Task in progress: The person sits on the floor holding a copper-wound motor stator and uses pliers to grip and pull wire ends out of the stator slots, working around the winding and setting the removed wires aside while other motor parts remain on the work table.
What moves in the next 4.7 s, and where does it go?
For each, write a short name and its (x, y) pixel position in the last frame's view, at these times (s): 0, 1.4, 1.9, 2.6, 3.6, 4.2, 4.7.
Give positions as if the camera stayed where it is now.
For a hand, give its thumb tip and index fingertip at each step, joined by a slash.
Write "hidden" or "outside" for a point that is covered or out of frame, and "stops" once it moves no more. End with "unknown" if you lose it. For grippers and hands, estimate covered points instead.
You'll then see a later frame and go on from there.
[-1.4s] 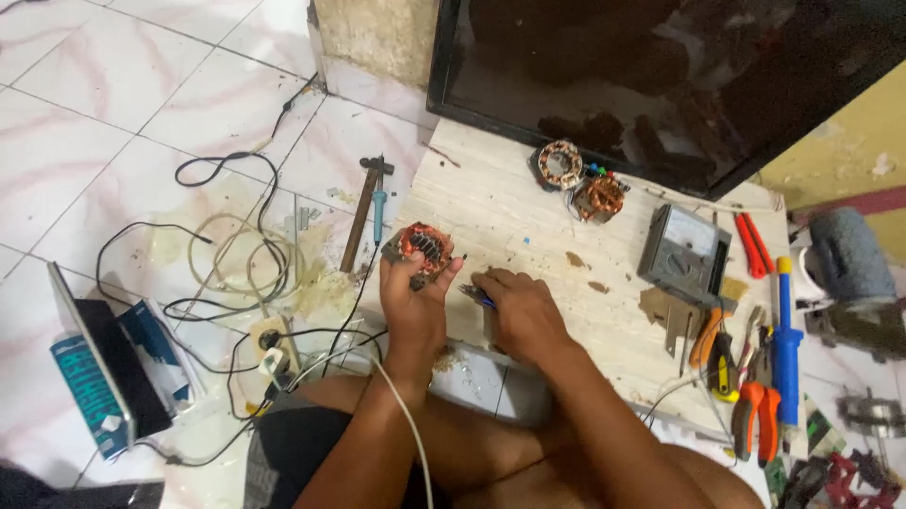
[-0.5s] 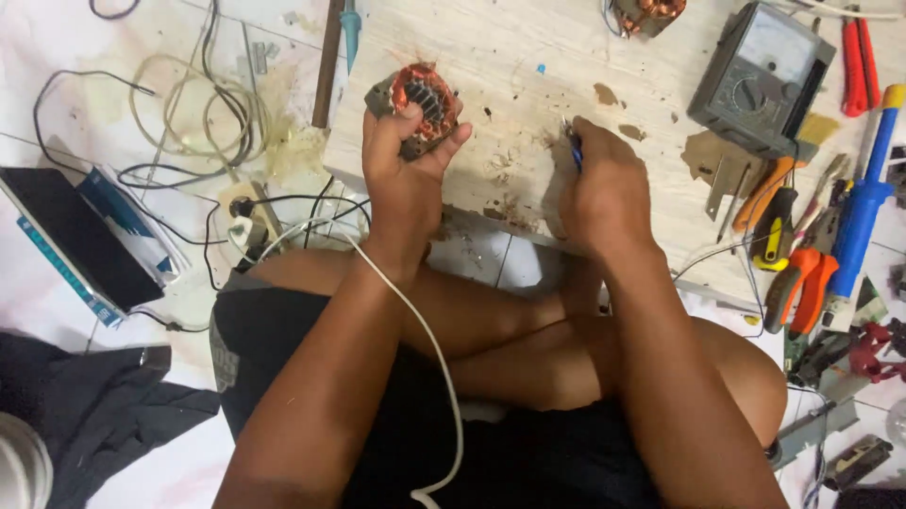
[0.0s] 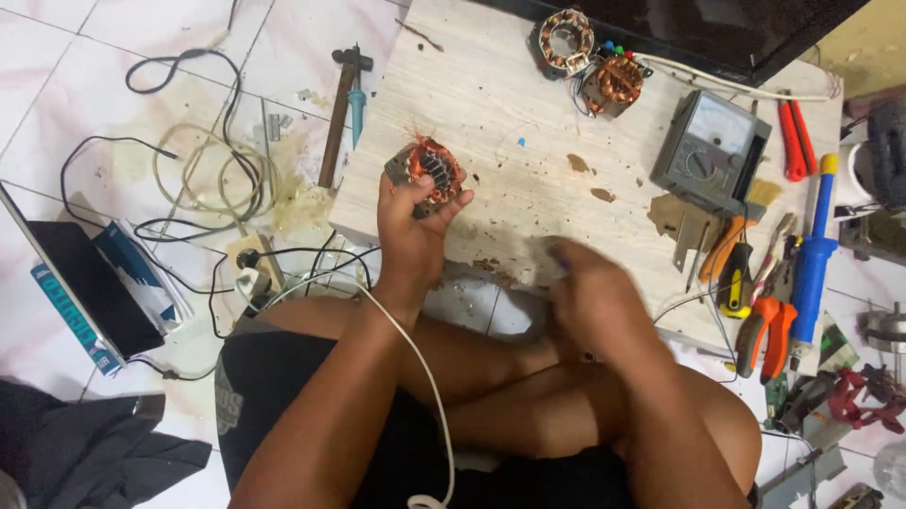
copper-wound motor stator: (428, 174) (519, 239) (537, 266) stops
blue-handled cutting pliers: (556, 254) (615, 260) (585, 250) (599, 261) (594, 267) (570, 248) (582, 259)
left hand: (429, 180)/(416, 153) (503, 225)/(527, 195) (512, 248)/(551, 226) (533, 242)/(554, 257) (525, 246)/(546, 231) (528, 243)/(548, 226) (523, 231)/(557, 235)
right hand: (565, 286)/(549, 249) (604, 269)/(602, 254) (572, 268)/(588, 235) (580, 262)/(574, 265) (568, 292)/(599, 216) (577, 259)/(574, 260) (617, 242)/(588, 263)

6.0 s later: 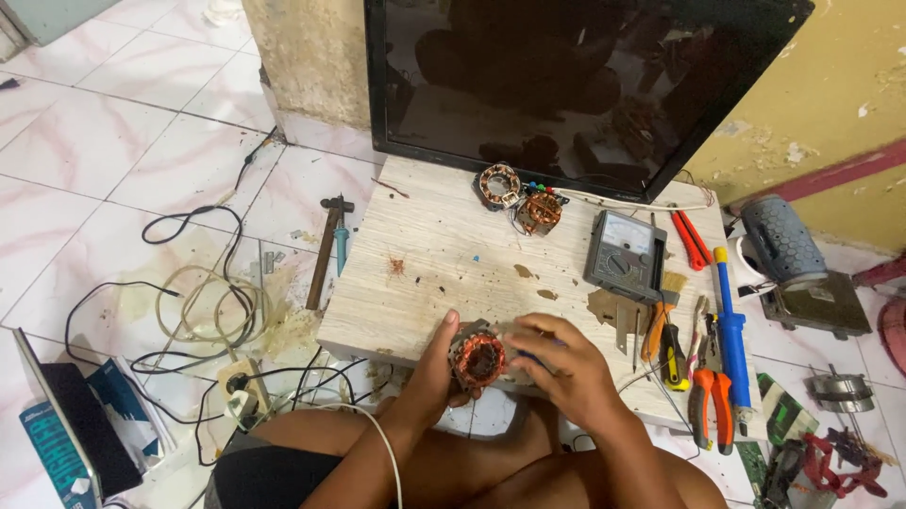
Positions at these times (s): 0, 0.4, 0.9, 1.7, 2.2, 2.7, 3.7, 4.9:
copper-wound motor stator: (477, 359) (481, 356) (483, 358) (488, 361) (481, 360) (487, 356) (455, 345) (453, 337)
blue-handled cutting pliers: (532, 349) (518, 338) (520, 339) (513, 337) (521, 340) (519, 338) (555, 334) (569, 309)
left hand: (450, 311)/(489, 350) (463, 319)/(487, 345) (468, 325)/(496, 324) (472, 329)/(497, 329) (460, 312)/(496, 328) (479, 329)/(492, 321) (443, 334)/(449, 317) (440, 327)/(450, 309)
right hand: (517, 367)/(506, 339) (516, 349)/(514, 347) (532, 330)/(529, 358) (521, 338)/(530, 366) (525, 346)/(516, 337) (537, 329)/(532, 353) (578, 317)/(577, 338) (597, 300)/(582, 295)

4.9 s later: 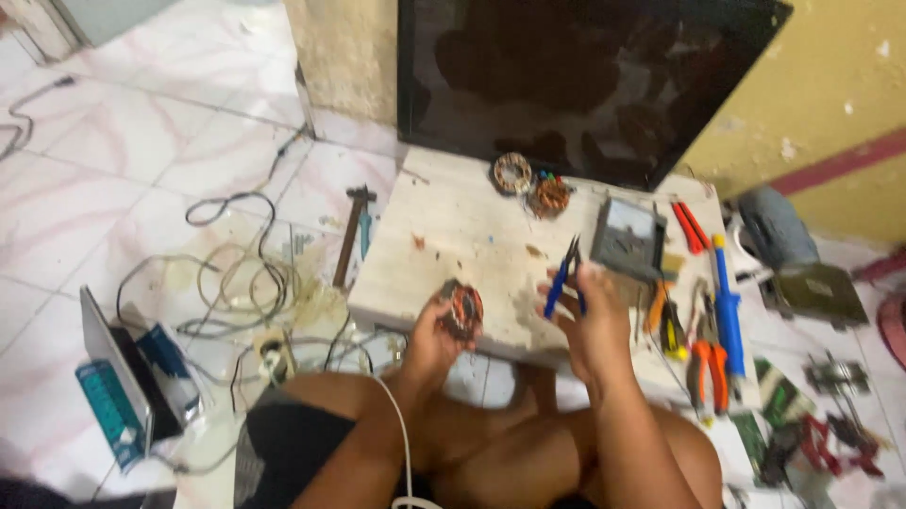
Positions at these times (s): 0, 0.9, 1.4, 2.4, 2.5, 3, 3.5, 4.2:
copper-wound motor stator: (460, 311) (461, 281) (460, 283) (459, 289) (457, 293) (461, 299) stops
blue-handled cutting pliers: (565, 279) (517, 310) (509, 306) (513, 324) (509, 321) (508, 319) (507, 320) (515, 326)
left hand: (449, 300)/(457, 288) (470, 299)/(457, 270) (476, 305)/(451, 269) (475, 312)/(456, 271) (473, 313)/(454, 276) (475, 318)/(458, 282) (477, 322)/(459, 284) (481, 324)/(461, 288)
right hand: (590, 268)/(577, 268) (509, 325)/(517, 298) (501, 316)/(509, 294) (505, 335)/(504, 318) (502, 331)/(501, 313) (501, 332)/(498, 310) (497, 336)/(496, 309) (503, 334)/(507, 321)

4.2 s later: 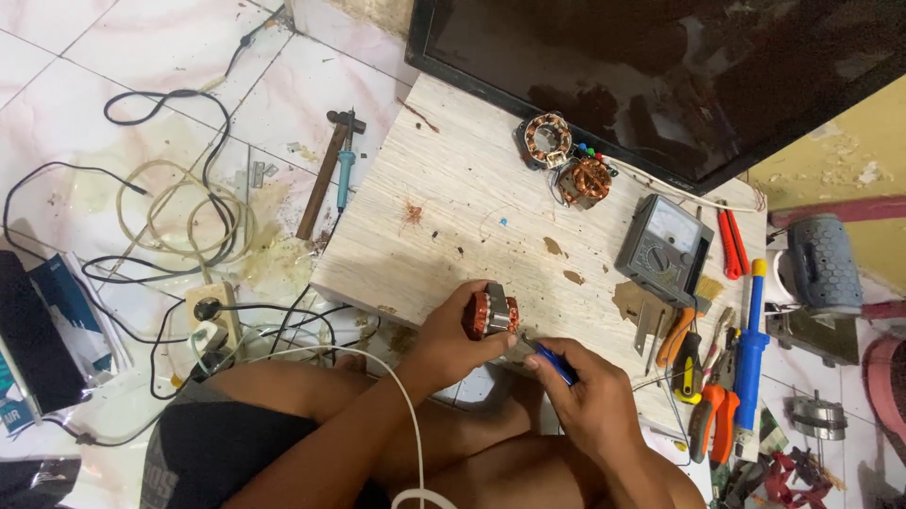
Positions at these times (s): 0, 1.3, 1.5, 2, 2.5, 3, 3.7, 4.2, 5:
copper-wound motor stator: (494, 311) (508, 316) (510, 317) (507, 307) (498, 311) (475, 291) (493, 306) (499, 312) (501, 308)
blue-handled cutting pliers: (549, 358) (547, 357) (550, 352) (544, 352) (552, 337) (559, 332) (554, 349) (542, 351) (552, 361)
left hand: (508, 345)/(490, 288) (500, 352)/(514, 280) (500, 356)/(514, 282) (494, 349)/(504, 267) (483, 346)/(501, 275) (456, 296)/(460, 255) (476, 274)/(504, 301) (494, 293)/(494, 302) (495, 296)/(499, 279)
right hand: (532, 366)/(540, 347) (526, 370)/(543, 326) (532, 362)/(542, 331) (526, 363)/(537, 333) (548, 351)/(551, 332) (548, 348)/(562, 323) (534, 361)/(550, 324) (526, 364)/(538, 327) (533, 369)/(543, 335)

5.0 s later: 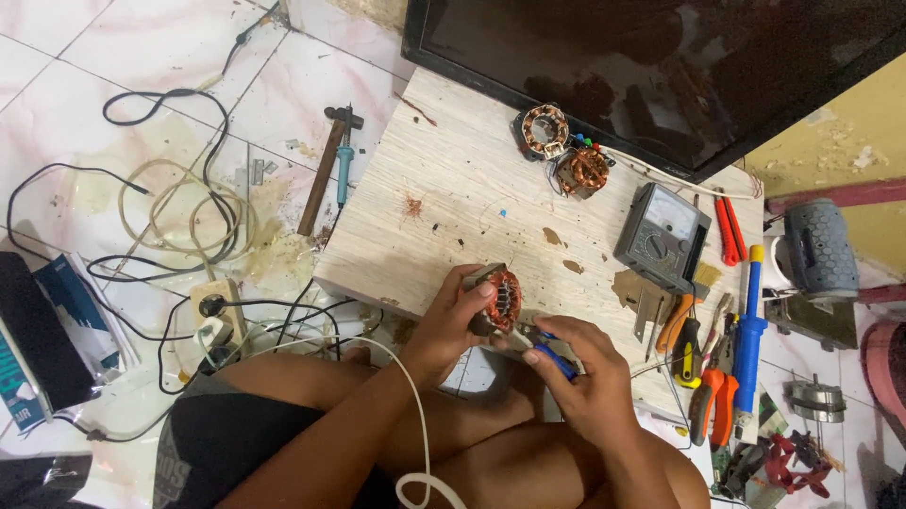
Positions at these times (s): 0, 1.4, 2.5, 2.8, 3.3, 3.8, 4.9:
left hand: (489, 288)/(493, 271) (496, 324)/(504, 275) (497, 327)/(504, 277) (496, 330)/(508, 280) (500, 329)/(509, 280) (483, 276)/(500, 277) (493, 283)/(497, 289)

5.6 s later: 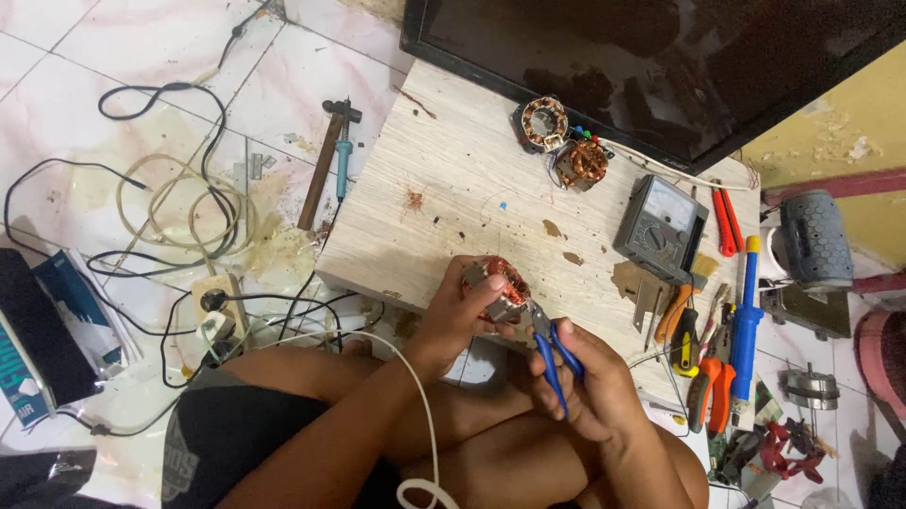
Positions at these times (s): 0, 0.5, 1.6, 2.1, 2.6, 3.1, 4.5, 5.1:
copper-wound motor stator: (500, 288) (494, 301) (496, 307) (494, 306) (497, 306) (490, 306) (460, 303) (463, 302)
blue-handled cutting pliers: (549, 348) (551, 326) (544, 317) (548, 324) (548, 327) (542, 329) (530, 311) (531, 309)
left hand: (499, 282)/(496, 270) (492, 267)/(497, 303) (499, 275)/(497, 305) (494, 273)/(494, 300) (500, 279)/(496, 297) (491, 277)/(489, 294) (471, 299)/(464, 276) (474, 301)/(466, 278)
right hand: (568, 324)/(538, 335) (535, 332)/(551, 301) (550, 327)/(543, 311) (532, 337)/(550, 300) (535, 337)/(542, 311) (529, 336)/(534, 316) (525, 342)/(530, 304) (524, 337)/(533, 303)

